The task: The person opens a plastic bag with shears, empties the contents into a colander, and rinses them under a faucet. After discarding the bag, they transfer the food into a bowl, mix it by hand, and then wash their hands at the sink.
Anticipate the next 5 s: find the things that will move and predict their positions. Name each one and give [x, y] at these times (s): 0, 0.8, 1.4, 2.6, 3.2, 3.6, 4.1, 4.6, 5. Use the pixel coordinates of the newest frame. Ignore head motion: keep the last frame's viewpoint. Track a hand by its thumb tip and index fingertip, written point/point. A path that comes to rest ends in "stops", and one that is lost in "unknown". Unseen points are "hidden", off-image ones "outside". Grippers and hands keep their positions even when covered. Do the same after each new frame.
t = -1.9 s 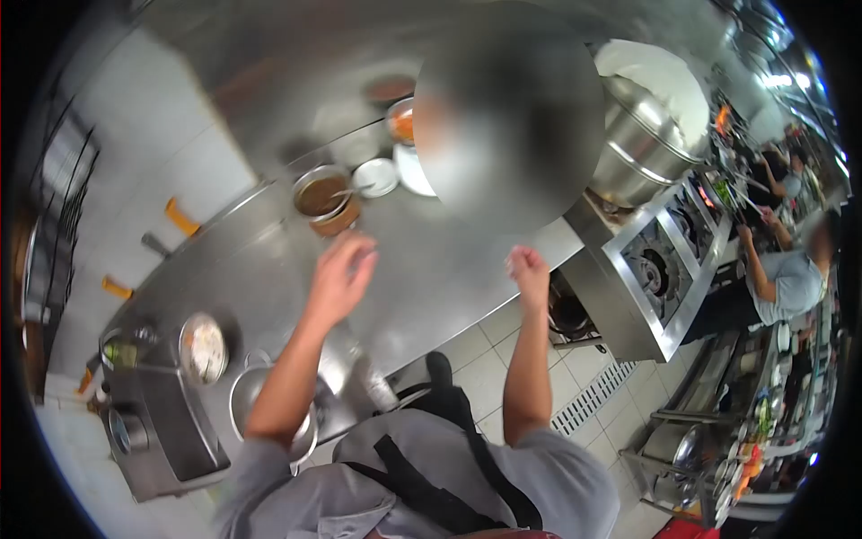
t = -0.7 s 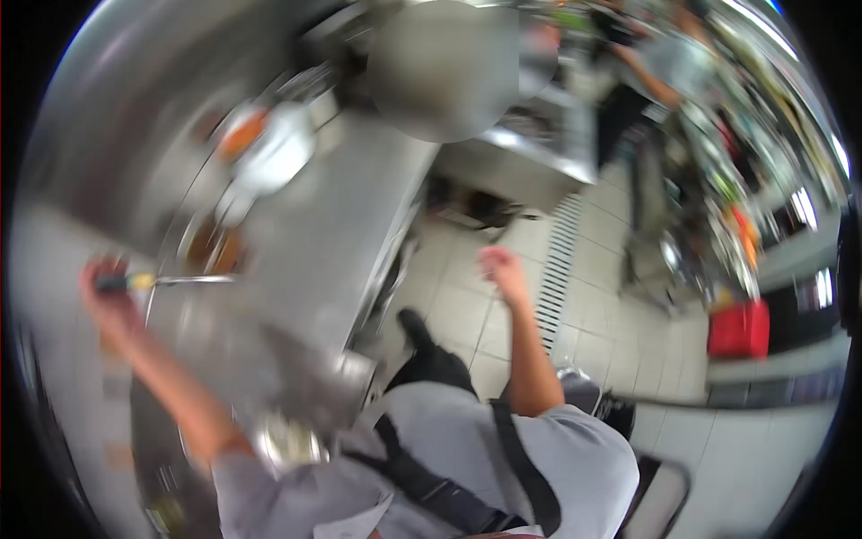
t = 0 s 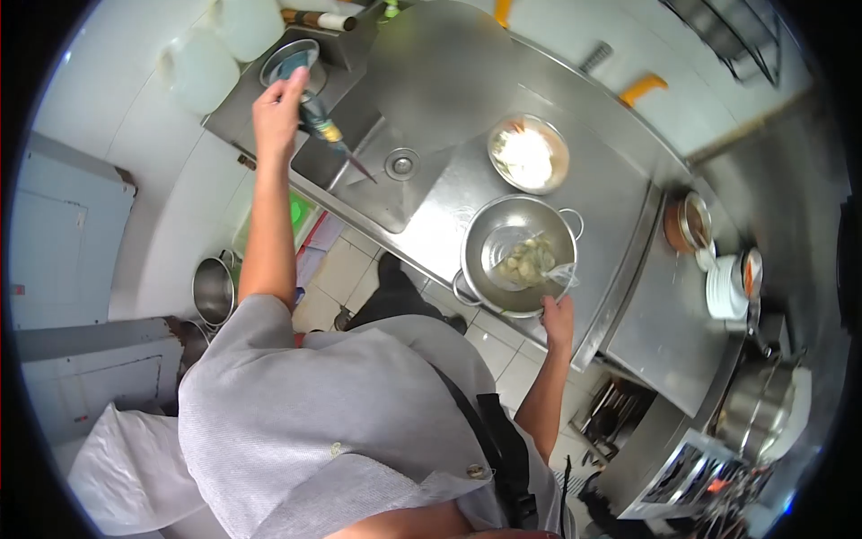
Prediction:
kitchen shears with grey and yellow handles: [329, 132] [276, 92] [285, 99] [426, 159] [395, 173] [392, 162] [392, 181] [384, 222] [388, 226]
steel colander with two handles: [520, 256] [403, 144] [408, 156] stops
clear plastic bag: [533, 263] [394, 120] [389, 116] [410, 151] [415, 157] [414, 151] [414, 162] [413, 171] [417, 169]
pale grey oysters: [525, 263] [392, 121] [368, 85] [405, 144] [409, 152] [406, 145] [409, 159] [409, 170] [406, 168]
left hand: [302, 68]/[304, 93] [265, 70]/[259, 75] [275, 83]/[267, 87] [413, 130]/[413, 127] [415, 143]/[414, 145] [411, 143]/[407, 143] [418, 150]/[423, 150] [419, 158]/[419, 161] [420, 160]/[423, 157]
right hand: [545, 293]/[540, 293] [415, 134]/[435, 142] [449, 67]/[449, 63] [415, 151]/[420, 152] [397, 179]/[414, 173] [382, 167]/[403, 161] [384, 181]/[405, 183] [369, 220]/[392, 227] [374, 228]/[394, 229]

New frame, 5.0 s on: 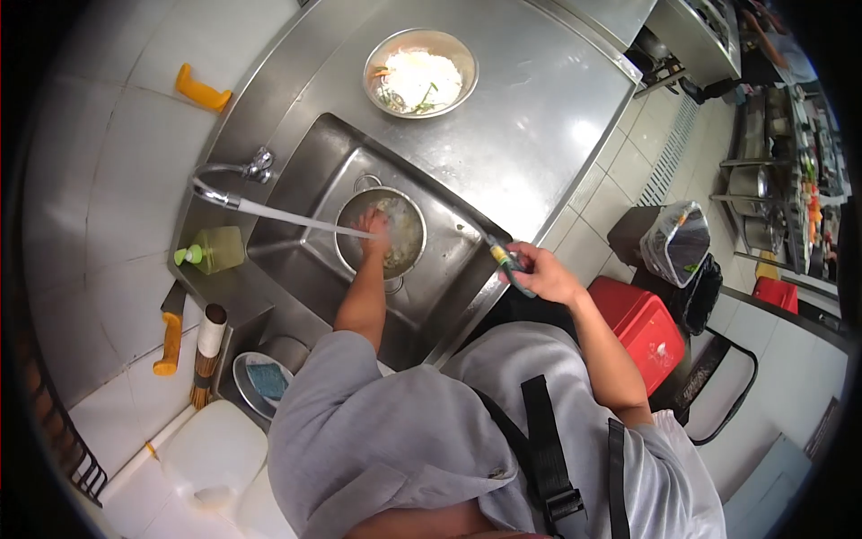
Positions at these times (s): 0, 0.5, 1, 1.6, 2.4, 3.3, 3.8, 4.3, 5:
kitchen shears with grey and yellow handles: [502, 257] [496, 159] stops
steel colander with two handles: [381, 233] [381, 233] [381, 233] [381, 233] [381, 233] [377, 236] [380, 258] [342, 287] [346, 278]
clear plastic bag: [389, 224] [367, 230] [372, 235] [357, 219] [699, 232] hidden hidden hidden hidden
pale grey oysters: [396, 236] [386, 244] [386, 244] [386, 244] [386, 244] [378, 236] [374, 249] [344, 296] [379, 287]
left hand: [384, 219]/[380, 216] [356, 231]/[355, 227] [335, 242]/[335, 242] [340, 250]/[335, 249] [433, 218]/[426, 213] [368, 270]/[356, 276] [373, 303]/[370, 301] [353, 347]/[329, 337] [350, 348]/[328, 332]
right hand: [515, 274]/[511, 250] [505, 182]/[514, 155] [394, 239]/[387, 224] [367, 220]/[356, 199] [716, 248]/[722, 238] [563, 186]/[554, 184] [276, 160]/[270, 147] [252, 165]/[272, 163] [371, 299]/[354, 295]

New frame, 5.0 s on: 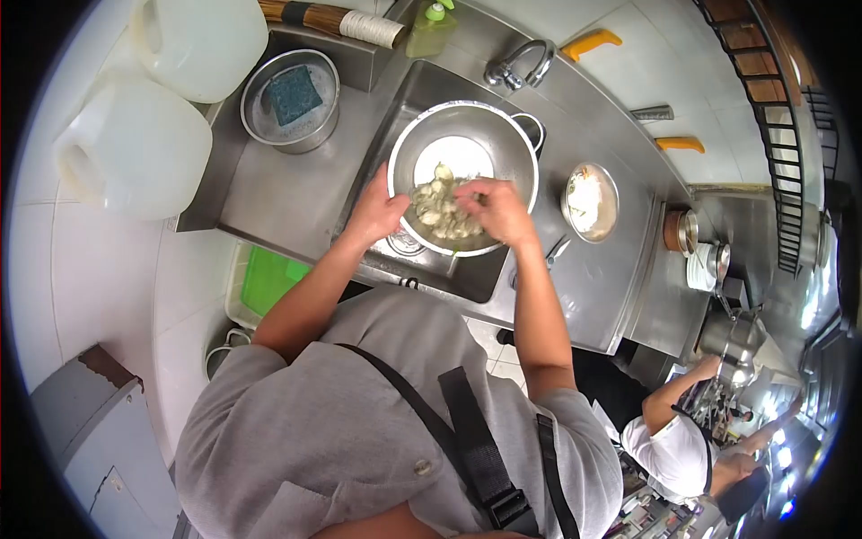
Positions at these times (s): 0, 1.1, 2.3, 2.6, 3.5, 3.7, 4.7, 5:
steel colander with two handles: [463, 178] [475, 170] [588, 166] [657, 185] [453, 195] [460, 178] [439, 175] [463, 166]
pale grey oysters: [446, 206] [451, 180] [541, 176] [590, 195] [592, 202] stops
left hand: [406, 193]/[408, 166] [421, 192]/[419, 159] [547, 171]/[553, 128] [619, 170]/[660, 160] [410, 213]/[411, 200] [415, 197]/[413, 192] [385, 167]/[388, 148] [395, 179]/[392, 185]
right hand: [461, 206]/[457, 189] [454, 194]/[467, 164] [550, 179]/[554, 163] [606, 197]/[609, 183] [521, 65]/[511, 73] [524, 103]/[521, 89] [512, 70]/[510, 67] [555, 116]/[542, 119]

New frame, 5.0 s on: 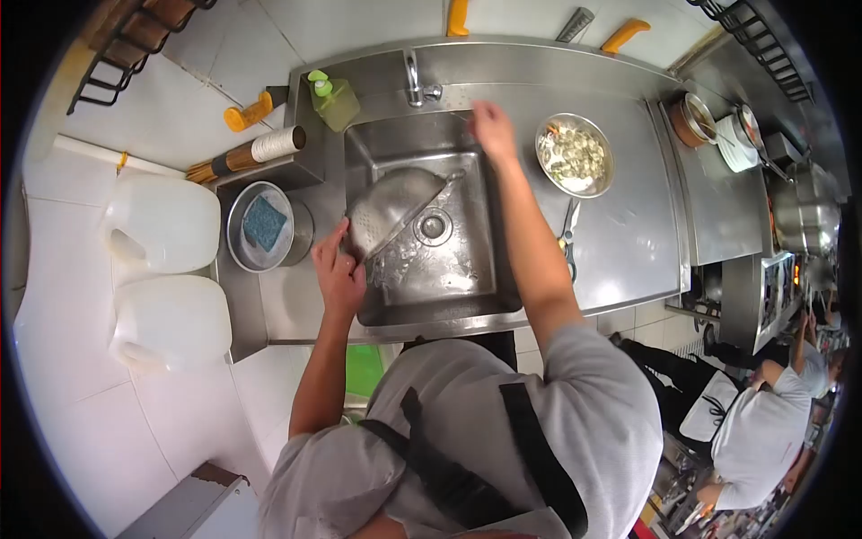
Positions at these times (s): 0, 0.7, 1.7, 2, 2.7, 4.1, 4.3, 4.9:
steel colander with two handles: [397, 216] [510, 285] [620, 383] [722, 423] [701, 469] [767, 469] [763, 478] hidden
left hand: [355, 257]/[350, 266] [439, 262]/[429, 248] [379, 228]/[383, 226] [613, 259]/[612, 250] [739, 359]/[741, 358] [764, 464]/[761, 463] [732, 473]/[730, 475] [679, 449]/[678, 449]
right hand: [475, 101]/[471, 111] [541, 283]/[526, 272] [605, 356]/[601, 337] [698, 424]/[701, 410] [686, 453]/[683, 457] [676, 424]/[674, 426] [701, 405]/[700, 404] [701, 377]/[699, 375]

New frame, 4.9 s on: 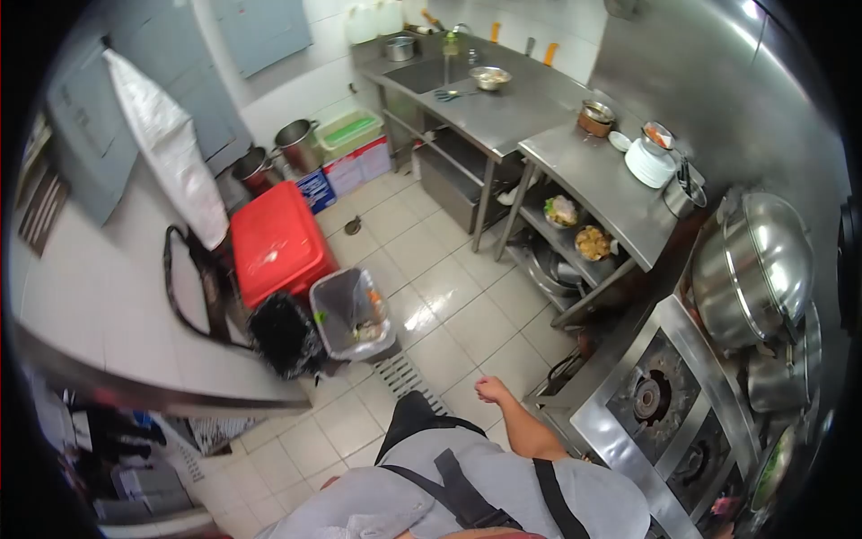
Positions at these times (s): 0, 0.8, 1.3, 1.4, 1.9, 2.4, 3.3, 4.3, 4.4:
kitchen shears with grey and yellow handles: [451, 94] [451, 94] [453, 94] [456, 100] [495, 109] [667, 157] hidden hidden hidden
pale grey oysters: [492, 75] [492, 75] [492, 75] [492, 75] [492, 75] [492, 80] [466, 72] [477, 84] [479, 88]
steel bowl of flour and vegetables: [492, 78] [492, 78] [492, 78] [492, 78] [492, 78] [490, 80] [475, 78] stops
left hand: [355, 479]/[356, 481] [348, 99]/[350, 102] [446, 92]/[447, 81] [449, 98]/[453, 86] [475, 86]/[487, 89] [478, 82]/[478, 88] [459, 77]/[460, 79] [465, 72]/[467, 77] [465, 70]/[467, 75]
right hand: [474, 385]/[475, 386] [472, 123]/[475, 119] [460, 86]/[461, 85] [455, 94]/[456, 95] [494, 96]/[492, 99] [663, 149]/[663, 151] [467, 78]/[470, 67] [471, 79]/[486, 82] [478, 84]/[492, 84]

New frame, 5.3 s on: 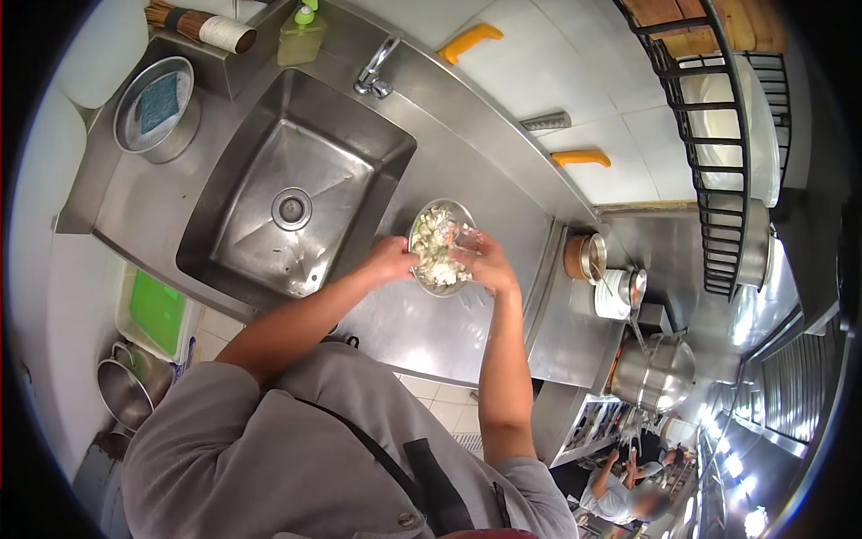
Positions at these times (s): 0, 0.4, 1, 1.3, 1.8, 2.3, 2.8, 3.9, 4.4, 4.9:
pale grey oysters: [438, 248] [442, 252] [444, 250] [449, 256] [440, 256] [447, 256] [444, 251] [428, 285] [432, 296] [430, 285]
steel bowl of flour and vegetables: [443, 248] [447, 252] [450, 251] [453, 255] [442, 256] [447, 257] [446, 255] [442, 288] [438, 305] [435, 290]
left hand: [418, 256]/[419, 254] [422, 265]/[423, 262] [430, 258]/[431, 255] [430, 259]/[429, 257] [419, 263]/[420, 261] [430, 262]/[428, 266] [422, 255]/[419, 260] [419, 304]/[418, 289] [419, 322]/[413, 307] [422, 312]/[416, 308]
right hand: [446, 250]/[457, 230] [437, 245]/[443, 234] [432, 249]/[439, 233] [452, 250]/[458, 241] [444, 252]/[459, 233] [448, 248]/[452, 235] [441, 259]/[455, 239] [427, 299]/[420, 264] [437, 291]/[428, 260] [423, 297]/[414, 253]

